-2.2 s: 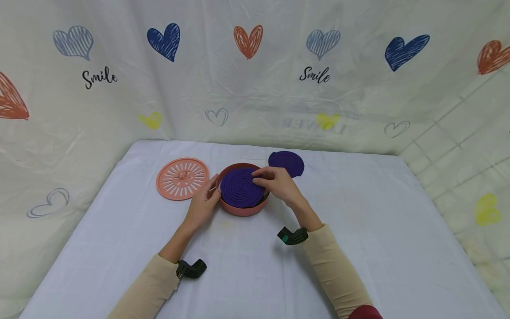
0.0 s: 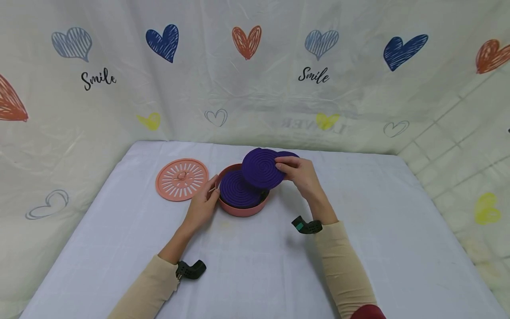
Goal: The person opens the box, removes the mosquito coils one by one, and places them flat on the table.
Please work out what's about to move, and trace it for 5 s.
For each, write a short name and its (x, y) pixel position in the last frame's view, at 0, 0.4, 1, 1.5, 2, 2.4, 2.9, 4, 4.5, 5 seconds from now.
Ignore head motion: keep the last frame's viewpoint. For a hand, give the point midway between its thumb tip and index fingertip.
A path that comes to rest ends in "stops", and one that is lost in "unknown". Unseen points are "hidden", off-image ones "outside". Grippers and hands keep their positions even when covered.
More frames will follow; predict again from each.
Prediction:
purple mosquito coil: (263, 168) (274, 162) (288, 156) (296, 155) (301, 155) (307, 154) (312, 156) (322, 162) stops
right hand: (283, 162) (294, 158) (308, 154) (314, 154) (320, 154) (326, 154) (331, 157) (339, 164) stops

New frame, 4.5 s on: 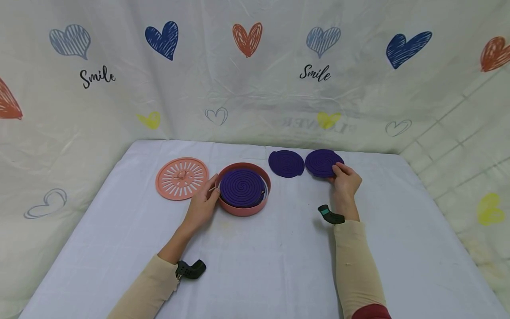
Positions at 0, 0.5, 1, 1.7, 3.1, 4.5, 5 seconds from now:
right hand: (342, 164) (341, 166) (340, 168) (342, 170) (348, 164) (346, 155) (344, 153)

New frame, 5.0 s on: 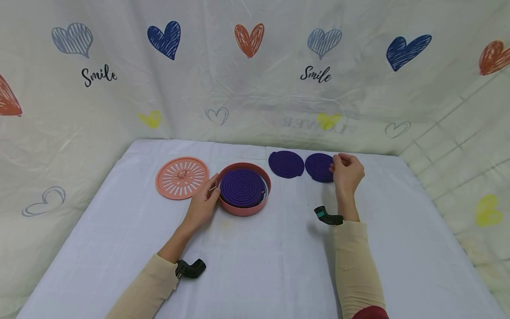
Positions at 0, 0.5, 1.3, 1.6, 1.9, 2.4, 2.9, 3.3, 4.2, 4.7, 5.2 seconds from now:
right hand: (344, 154) (341, 152) (336, 149) (335, 148) (333, 148) (327, 148) (319, 149) (311, 151) (289, 157) (280, 161) (274, 165)

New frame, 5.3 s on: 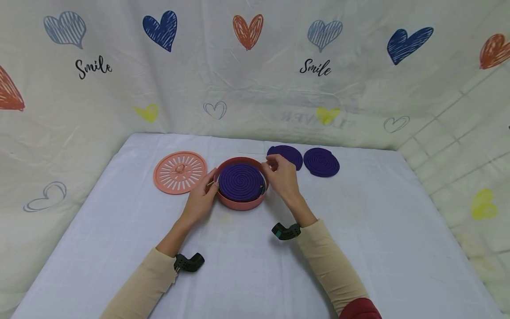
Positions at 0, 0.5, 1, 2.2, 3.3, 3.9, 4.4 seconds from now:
right hand: (271, 161) (266, 165) (262, 169) (258, 171) (259, 170) (256, 173) (256, 175)

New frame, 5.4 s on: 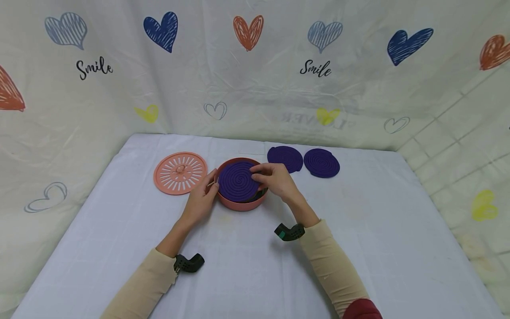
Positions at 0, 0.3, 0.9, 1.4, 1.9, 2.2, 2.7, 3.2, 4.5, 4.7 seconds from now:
purple mosquito coil: (239, 181) (241, 178) (244, 174) (248, 169) (254, 165) (260, 161) (270, 155) (279, 152) (307, 142) (310, 142)
right hand: (258, 174) (261, 171) (264, 169) (268, 165) (274, 160) (281, 157) (291, 152) (300, 149) (328, 142) (331, 142)

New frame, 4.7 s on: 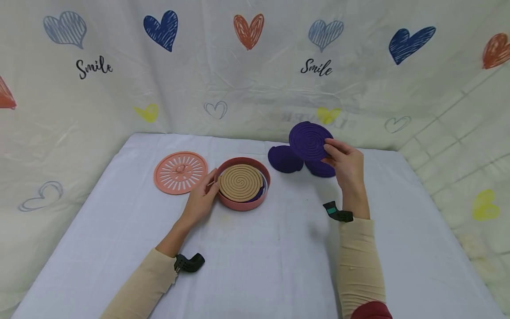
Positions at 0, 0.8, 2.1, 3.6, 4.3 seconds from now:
purple mosquito coil: (311, 142) (327, 144) (337, 146) (349, 155) (356, 159)
right hand: (332, 142) (348, 145) (357, 149) (368, 159) (374, 163)

